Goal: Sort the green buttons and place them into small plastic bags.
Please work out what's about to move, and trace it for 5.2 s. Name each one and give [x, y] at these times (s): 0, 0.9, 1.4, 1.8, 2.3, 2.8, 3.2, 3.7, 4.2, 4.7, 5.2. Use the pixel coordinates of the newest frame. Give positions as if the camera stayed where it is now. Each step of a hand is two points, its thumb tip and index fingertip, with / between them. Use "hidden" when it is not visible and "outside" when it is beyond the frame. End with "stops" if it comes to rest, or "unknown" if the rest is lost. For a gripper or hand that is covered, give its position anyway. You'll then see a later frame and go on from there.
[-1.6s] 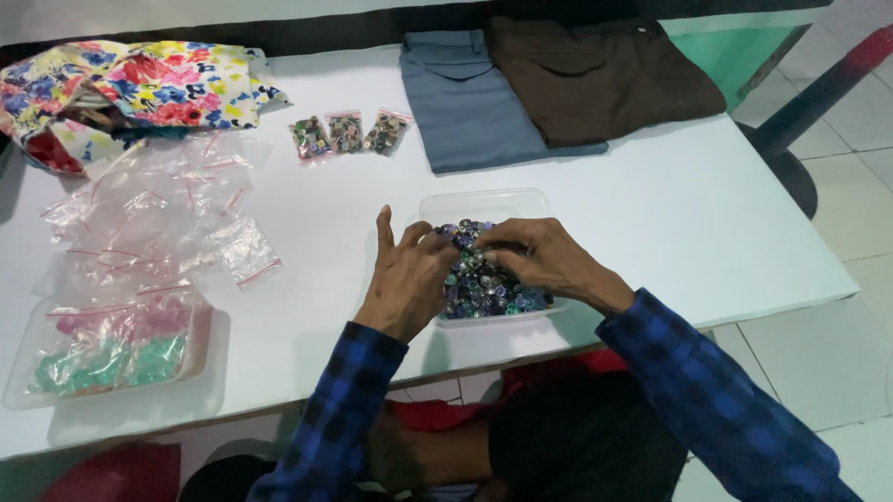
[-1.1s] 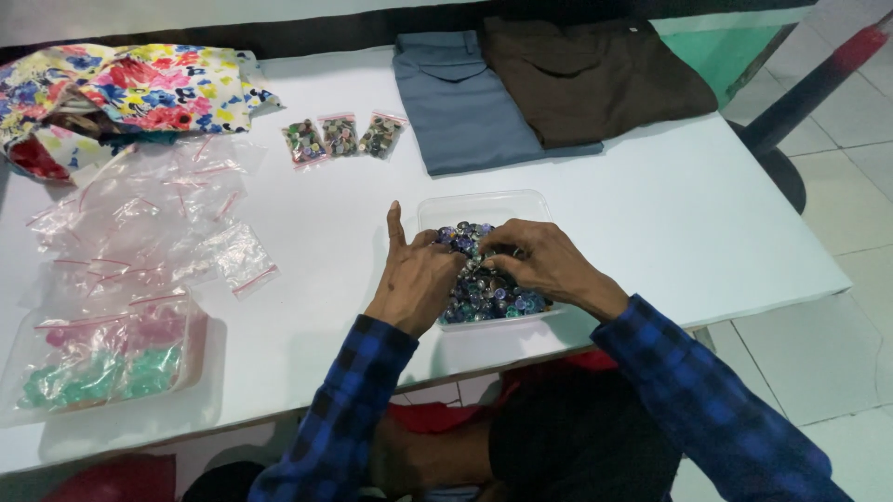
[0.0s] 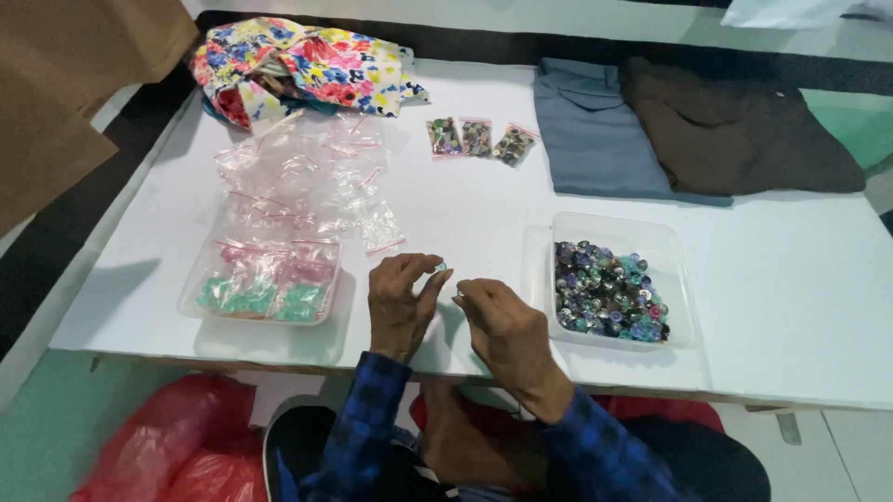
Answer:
green button: [441, 266] [443, 281] [445, 283] [447, 284] [447, 284] [447, 284] [447, 284] [447, 284] [447, 284] hidden hidden
green button: hidden hidden hidden hidden hidden hidden hidden hidden hidden [452, 282] [437, 292]
green buttons: hidden hidden hidden hidden hidden hidden hidden hidden hidden [497, 303] [452, 300]
left hand: [451, 273]/[439, 265] [445, 287]/[443, 280] [445, 287]/[447, 261] [566, 286]/[583, 278] [577, 267]/[587, 273] [577, 264]/[591, 254] [578, 265]/[592, 255] [588, 271]/[595, 261] [602, 269]/[603, 256] [467, 286]/[454, 277] [442, 306]/[437, 288]
right hand: [459, 300]/[456, 291] [454, 285]/[456, 273] [459, 301]/[460, 270] [617, 263]/[609, 254] [639, 264]/[619, 257] [623, 267]/[611, 258] [622, 266]/[610, 263] [635, 263]/[623, 254] [634, 257]/[624, 241] [499, 308]/[490, 299] [453, 308]/[445, 289]

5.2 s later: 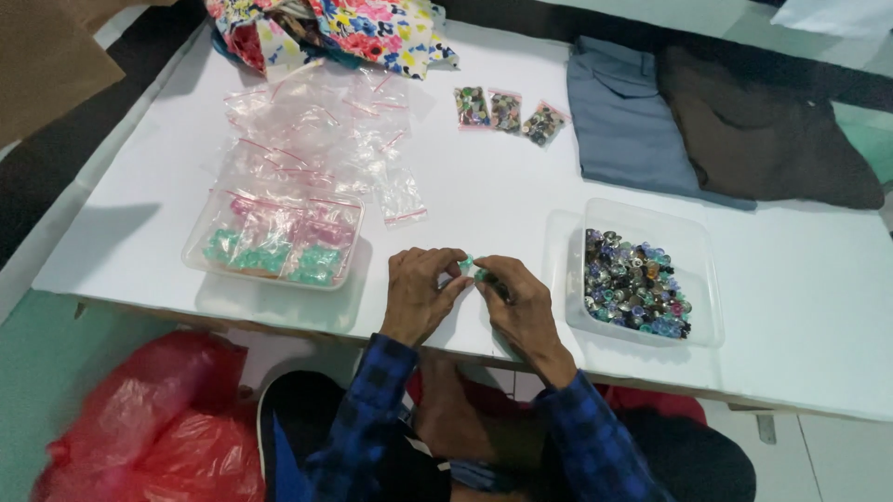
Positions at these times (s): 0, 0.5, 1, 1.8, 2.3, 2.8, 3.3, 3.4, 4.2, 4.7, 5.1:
left hand: [468, 280]/[465, 261] [468, 281]/[470, 258] [467, 266]/[472, 245] [609, 260]/[637, 240] [618, 258]/[637, 249] [617, 261]/[640, 248] [626, 251]/[655, 238] [627, 251]/[657, 237] [618, 252]/[645, 243] [626, 269]/[639, 248] [627, 261]/[636, 258]
right hand: [481, 283]/[476, 263] [485, 278]/[491, 250] [535, 305]/[544, 279] [650, 249]/[636, 241] [661, 257]/[654, 253] [671, 251]/[653, 242] [678, 245]/[655, 245] [665, 246]/[651, 244] [650, 260]/[647, 260] [651, 257]/[640, 267] [650, 258]/[627, 255]

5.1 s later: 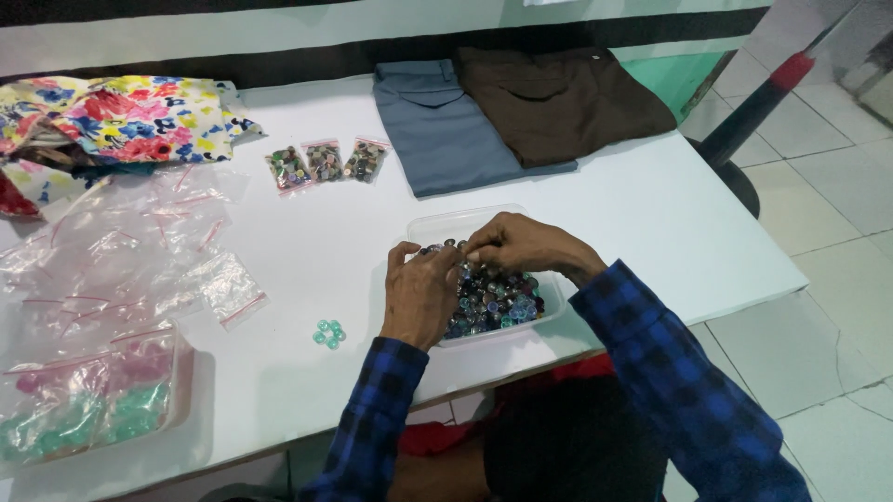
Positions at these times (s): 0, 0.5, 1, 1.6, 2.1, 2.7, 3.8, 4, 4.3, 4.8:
small clear zip bag: [232, 290] [232, 290] [232, 290] [232, 290] [232, 290] [232, 290] [236, 285] [242, 290] [246, 310] [244, 316]
green button: hidden hidden [465, 263] [334, 374] [326, 360] [332, 353] hidden hidden hidden hidden
left hand: [455, 269]/[462, 264] [452, 271]/[458, 258] [461, 270]/[464, 259] [305, 369]/[297, 363] [318, 371]/[302, 347] [316, 364]/[305, 341] [270, 327]/[263, 311] [263, 324]/[253, 310] [217, 328]/[219, 319] [235, 335]/[227, 336]
right hand: [473, 259]/[457, 262] [488, 261]/[482, 253] [474, 264]/[465, 250] [343, 386]/[327, 373] [327, 370]/[320, 339] [331, 362]/[322, 322] [315, 350]/[312, 325] [270, 326]/[242, 286] [249, 312]/[241, 305] [235, 346]/[232, 322]

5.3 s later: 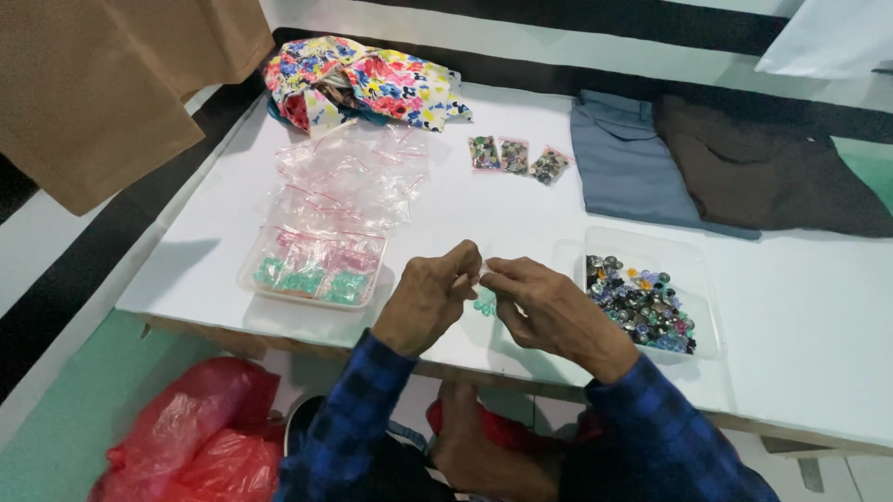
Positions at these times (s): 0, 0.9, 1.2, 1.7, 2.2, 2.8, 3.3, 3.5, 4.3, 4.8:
small clear zip bag: [480, 265] [446, 305] [438, 305] [450, 300] [446, 298] [461, 302] [458, 305] [461, 307] [450, 292] [453, 293]
green buttons: hidden hidden hidden [497, 295] [492, 294] [466, 276] hidden hidden hidden hidden
green buttons: hidden hidden hidden hidden hidden hidden hidden hidden [483, 287] [487, 262]
left hand: [479, 276]/[476, 282] [433, 292]/[437, 290] [426, 300]/[432, 281] [429, 289]/[434, 291] [432, 286]/[435, 282] [447, 293]/[449, 289] [452, 291]/[454, 278] [455, 293]/[457, 280] [435, 283]/[438, 283] [441, 285]/[444, 275]
right hand: [496, 289]/[471, 279] [487, 300]/[474, 258] [492, 312]/[489, 284] [502, 302]/[497, 287] [499, 300]/[489, 291] [469, 283]/[463, 264] [464, 285]/[461, 267] [470, 282]/[467, 272] [489, 282]/[477, 273] [490, 269]/[486, 255]

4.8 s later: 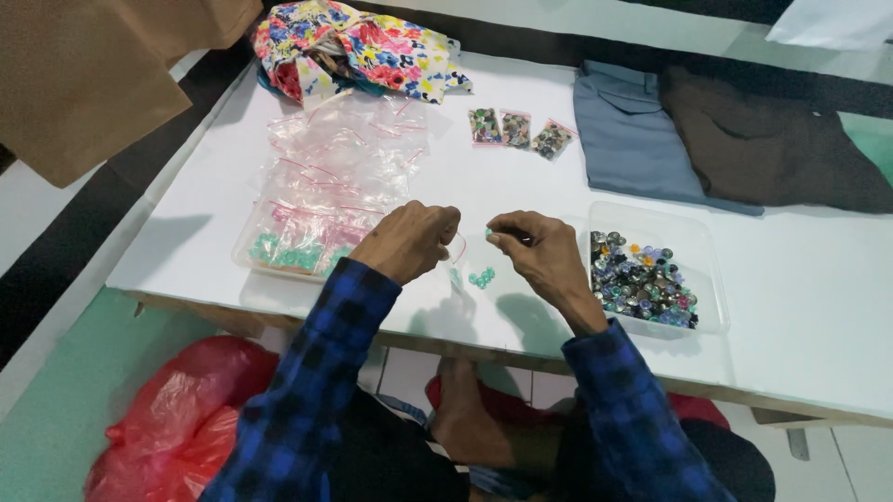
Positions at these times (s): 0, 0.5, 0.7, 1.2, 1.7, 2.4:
small clear zip bag: [453, 264] [458, 273] [458, 272] [445, 264] [451, 263] [433, 262]
green buttons: [490, 231] [465, 242] hidden hidden hidden hidden
green buttons: hidden hidden hidden [483, 280] [476, 241] hidden
left hand: [442, 255]/[445, 245] [452, 257]/[452, 247] [450, 255]/[455, 238] [437, 251]/[442, 246] [444, 256]/[451, 231] [422, 256]/[429, 218]
right hand: [493, 238]/[489, 225] [469, 248]/[464, 232] [471, 248]/[464, 225] [500, 284]/[483, 269] [476, 248]/[472, 230] [475, 293]/[463, 269]

